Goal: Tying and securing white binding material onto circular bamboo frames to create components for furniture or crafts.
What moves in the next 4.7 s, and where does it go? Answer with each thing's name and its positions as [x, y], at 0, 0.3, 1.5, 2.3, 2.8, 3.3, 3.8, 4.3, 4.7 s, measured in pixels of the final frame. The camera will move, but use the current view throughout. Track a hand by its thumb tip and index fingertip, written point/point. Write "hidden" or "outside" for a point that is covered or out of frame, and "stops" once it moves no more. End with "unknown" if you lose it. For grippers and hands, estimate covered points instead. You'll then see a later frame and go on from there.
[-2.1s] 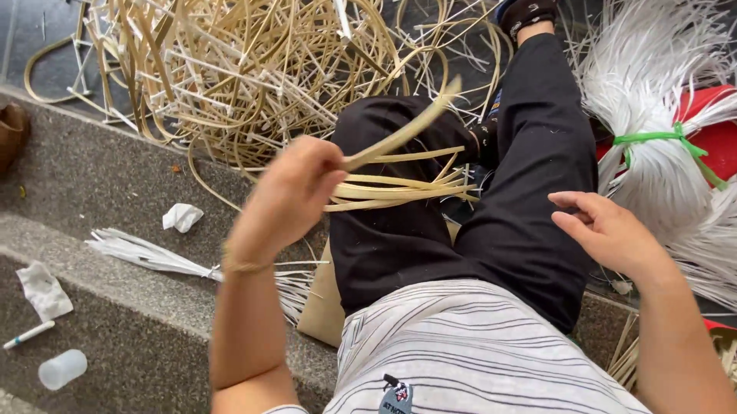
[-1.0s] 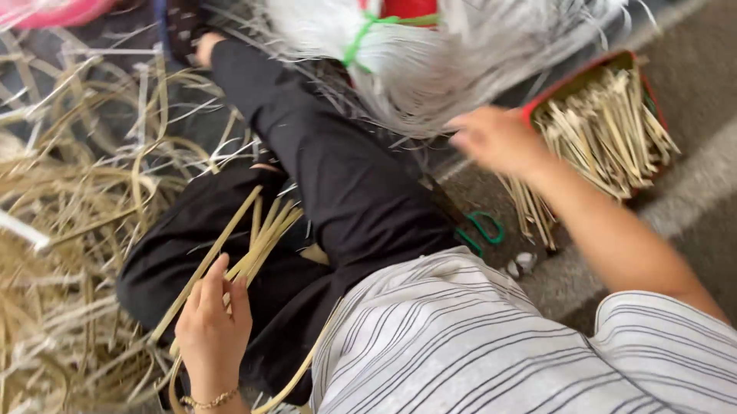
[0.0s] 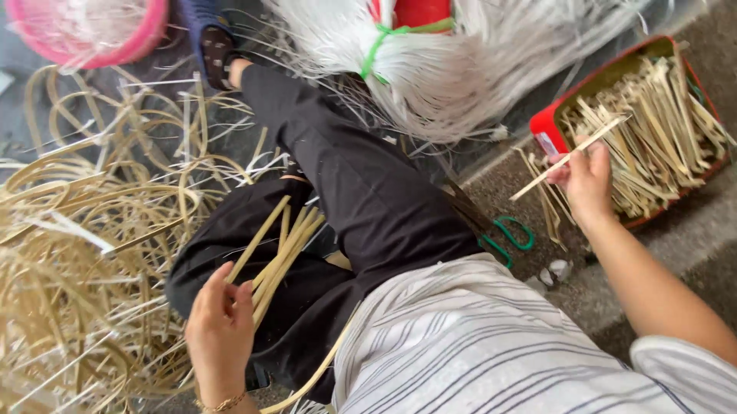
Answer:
long curved bamboo strip: [282, 404] outside outside outside outside outside [169, 404] [189, 377] [194, 370]
short bamboo stick: [569, 158] [316, 210] [335, 292] [311, 254] [301, 292] [308, 304] [296, 306] [306, 302] [310, 305]
left hand: [248, 283]/[226, 264] [298, 320]/[268, 297] [244, 342]/[209, 316] [143, 367]/[140, 348] [183, 311]/[174, 299] [253, 296]/[254, 286] [261, 287]/[257, 278] [265, 282]/[259, 274] [268, 286]/[265, 279]
right hand: [572, 148]/[568, 143] [326, 178]/[318, 196] [301, 278]/[302, 289] [310, 263]/[308, 268] [297, 301]/[306, 301] [300, 309]/[311, 309] [291, 309]/[306, 309] [379, 124]/[380, 125] [418, 115]/[425, 118]

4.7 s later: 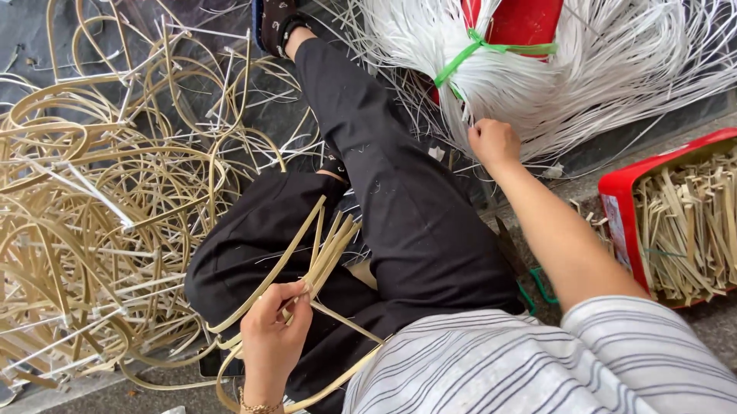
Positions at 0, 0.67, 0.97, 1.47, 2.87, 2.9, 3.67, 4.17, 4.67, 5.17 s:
long curved bamboo strip: [221, 377] outside outside outside outside outside outside outside outside outside
short bamboo stick: [346, 321] [337, 352] [332, 353] [346, 349] [337, 357] [337, 357] [340, 357] [337, 360] [342, 368] [343, 342]
white binding strip: [470, 121] [227, 239] [338, 226] [404, 220] [296, 310] [297, 310] [315, 292] [317, 301] [287, 268] [315, 313]
left hand: [304, 294]/[301, 285] [301, 320]/[298, 319] [305, 320]/[299, 315] [309, 308]/[304, 306] [315, 324]/[307, 314] [316, 323]/[307, 314] [307, 319]/[306, 310] [317, 319]/[309, 321] [335, 338]/[322, 348] [308, 311]/[312, 301]
right hand: [469, 129]/[475, 133] [278, 227]/[287, 223] [442, 88]/[424, 82] [593, 95]/[581, 96] [327, 339]/[319, 340] [325, 338]/[316, 338] [345, 334]/[352, 328] [323, 319]/[331, 304] [312, 293]/[321, 287] [331, 333]/[324, 322]

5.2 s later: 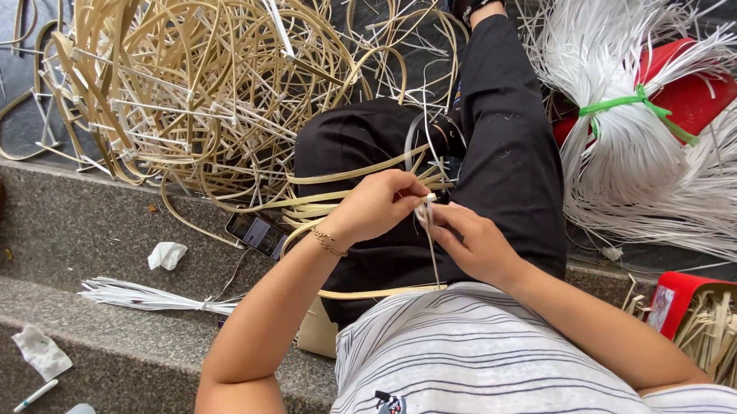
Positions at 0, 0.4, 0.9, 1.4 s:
long curved bamboo strip: [287, 251] [289, 260] [282, 270] [279, 266]
short bamboo stick: [432, 246] [443, 254] [435, 250] [433, 263]
white binding strip: [424, 207] [445, 202] [443, 211] [435, 235]
left hand: [420, 202]/[424, 198] [438, 228]/[441, 222] [427, 217]/[435, 210] [419, 233]/[422, 224]
right hand: [431, 231]/[425, 220] [442, 191]/[448, 195] [444, 242]/[455, 243] [418, 237]/[426, 243]

